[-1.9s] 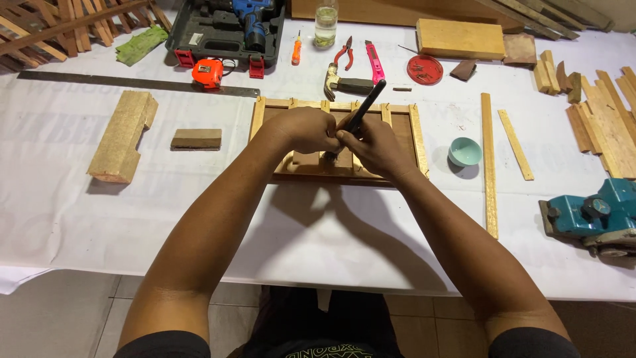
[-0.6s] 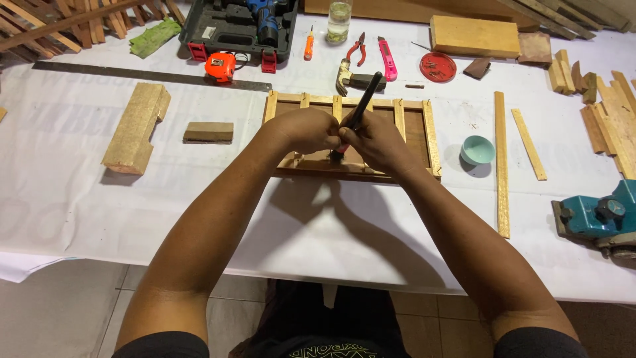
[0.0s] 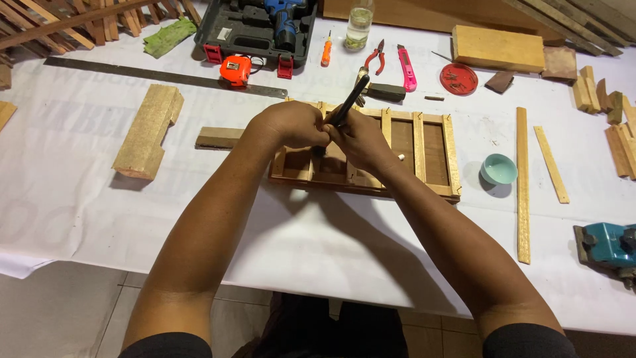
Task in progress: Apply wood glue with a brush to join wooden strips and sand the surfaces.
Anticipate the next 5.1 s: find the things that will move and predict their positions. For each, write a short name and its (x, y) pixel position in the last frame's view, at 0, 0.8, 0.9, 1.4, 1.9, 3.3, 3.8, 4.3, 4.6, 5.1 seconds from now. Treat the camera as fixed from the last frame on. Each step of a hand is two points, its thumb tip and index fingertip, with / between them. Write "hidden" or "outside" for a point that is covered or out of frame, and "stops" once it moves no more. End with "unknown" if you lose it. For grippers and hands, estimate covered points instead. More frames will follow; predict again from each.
black brush with red collar: (342, 112) (336, 126) (334, 127) (337, 112) (333, 110) (468, 125) (556, 102) (555, 143) (566, 145) (577, 112)
left hand: (326, 140)/(316, 135) (324, 153)/(315, 149) (320, 160)/(313, 157) (325, 139)/(319, 131) (324, 123)/(320, 109) (451, 164)/(434, 158) (556, 144)/(539, 126) (542, 190)/(537, 132) (537, 181)/(534, 137) (596, 138)/(571, 101)
right hand: (325, 129)/(330, 124) (321, 142)/(327, 138) (320, 148)/(324, 145) (324, 126)/(330, 124) (325, 117)/(326, 111) (457, 143)/(461, 129) (568, 104)/(567, 100) (578, 135)/(572, 134) (591, 135)/(581, 138) (594, 98)/(588, 100)

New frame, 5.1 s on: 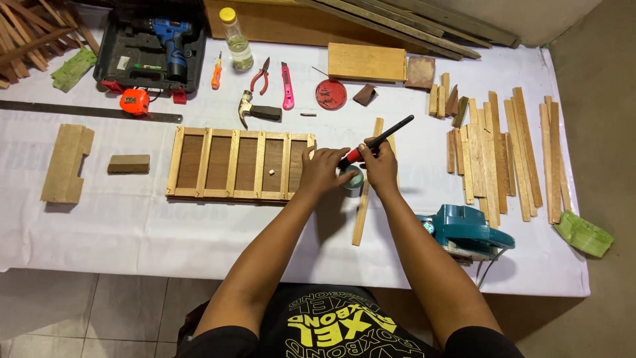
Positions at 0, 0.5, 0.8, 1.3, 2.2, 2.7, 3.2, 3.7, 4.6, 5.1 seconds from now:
black brush with red collar: (374, 143) (280, 133) (198, 129) (119, 129) (123, 114) (123, 111) (103, 122) stops
left hand: (355, 173)/(346, 148) (262, 141)/(262, 125) (184, 135)/(179, 117) (112, 136)/(105, 119) (113, 121)/(111, 111) (127, 126)/(120, 104) (182, 153)/(176, 134) (229, 166)/(229, 154) (204, 155)/(196, 144) (193, 151)/(192, 136)
right hand: (361, 145)/(366, 142) (306, 132)/(306, 119) (226, 136)/(224, 127) (149, 135)/(148, 128) (150, 118)/(150, 114) (145, 124)/(144, 112) (188, 154)/(186, 143) (256, 170)/(259, 159) (259, 162)/(268, 153) (260, 157)/(267, 145)

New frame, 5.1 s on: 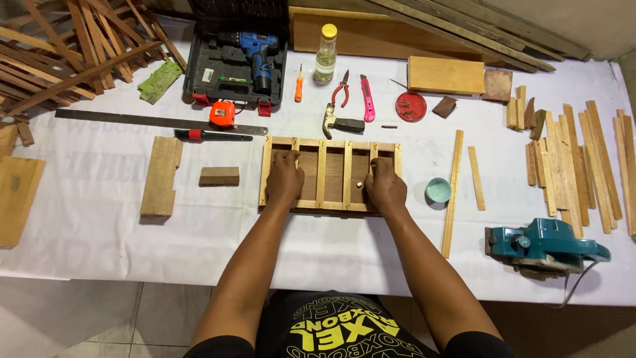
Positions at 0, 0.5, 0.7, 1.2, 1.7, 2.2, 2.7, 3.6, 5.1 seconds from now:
ladder-shaped wooden frame: (332, 175) (332, 170) (335, 165) (323, 164) (254, 158) (179, 162) (102, 181) (59, 195) (32, 199)
left hand: (297, 168)/(297, 153) (299, 165)/(292, 142) (300, 163)/(296, 144) (286, 164)/(283, 148) (226, 166)/(225, 154) (158, 175)/(158, 164) (89, 201)/(91, 189) (60, 219)/(54, 208) (134, 182)/(122, 168)
right hand: (368, 176)/(374, 164) (370, 172)/(381, 157) (372, 172)/(385, 157) (360, 170)/(370, 151) (303, 163)/(308, 141) (236, 161)/(237, 137) (163, 168)/(155, 145) (120, 169)/(110, 151) (155, 172)/(146, 155)

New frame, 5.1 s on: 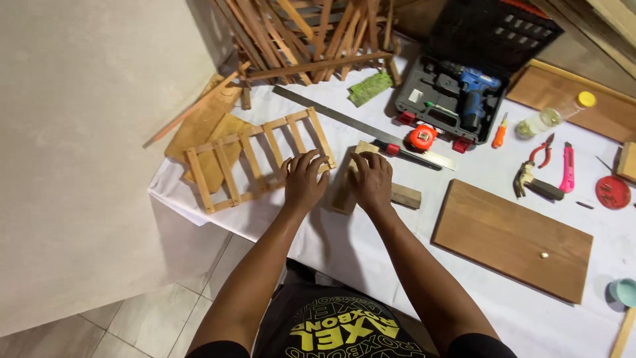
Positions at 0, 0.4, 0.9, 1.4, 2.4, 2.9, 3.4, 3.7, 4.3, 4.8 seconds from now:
notched wooden block: (350, 179) (350, 179) (350, 179) (350, 179) (365, 172) (435, 186) (505, 234) (540, 254) outside (630, 243)
left hand: (326, 173)/(325, 157) (386, 188)/(388, 173) (446, 220)/(453, 204) (426, 200)/(429, 185) (359, 179)/(358, 158) (420, 204)/(421, 170) (475, 242)/(497, 211) (513, 259)/(539, 235) (605, 267)/(630, 243) (602, 249)/(616, 223)
right hand: (350, 171)/(352, 153) (409, 194)/(415, 176) (467, 229)/(481, 213) (439, 212)/(448, 194) (361, 186)/(371, 168) (429, 210)/(436, 184) (499, 238)/(515, 219) (523, 264)/(547, 236) (635, 284)/outside (628, 261)/outside

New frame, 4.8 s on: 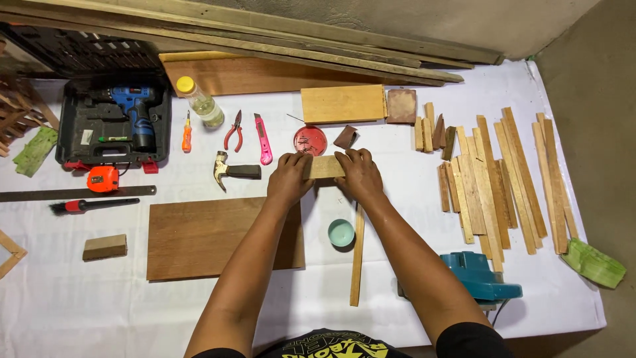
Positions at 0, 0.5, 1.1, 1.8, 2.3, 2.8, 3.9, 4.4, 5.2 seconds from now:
pale thin wooden strip: hidden hidden hidden hidden hidden hidden (476, 177) (488, 191) (486, 199)
thin wooden strip: hidden hidden hidden hidden hidden hidden (476, 184) (483, 191) (475, 200)
left hand: (311, 183)/(309, 155) (320, 180)/(314, 150) (353, 211)/(356, 188) (454, 227)/(460, 207) (495, 222)/(495, 202) (473, 223)/(468, 214) (467, 214)/(454, 213) (490, 201)/(474, 194) (476, 199)/(455, 206)
right hand: (337, 182)/(337, 152) (340, 180)/(344, 152) (362, 211)/(364, 191) (465, 229)/(471, 210) (500, 224)/(509, 206) (477, 233)/(487, 209) (476, 224)/(484, 204) (494, 211)/(480, 210) (489, 205)/(479, 204)

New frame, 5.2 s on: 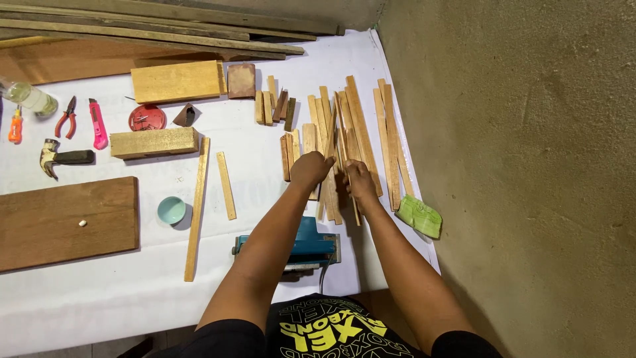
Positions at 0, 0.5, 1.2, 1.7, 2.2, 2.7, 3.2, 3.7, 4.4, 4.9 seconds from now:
pale thin wooden strip: (348, 159) (341, 152) (289, 153) (205, 176) (151, 193) (51, 211) outside outside outside outside
left hand: (334, 159)/(320, 169) (336, 151)/(335, 146) (281, 156)/(272, 139) (199, 182)/(192, 166) (145, 199)/(129, 187) (47, 220)/(30, 205) outside outside outside outside
right hand: (348, 164)/(346, 165) (344, 165)/(340, 162) (305, 164)/(302, 150) (223, 183)/(221, 170) (174, 196)/(167, 183) (81, 213)/(73, 201) outside outside outside outside

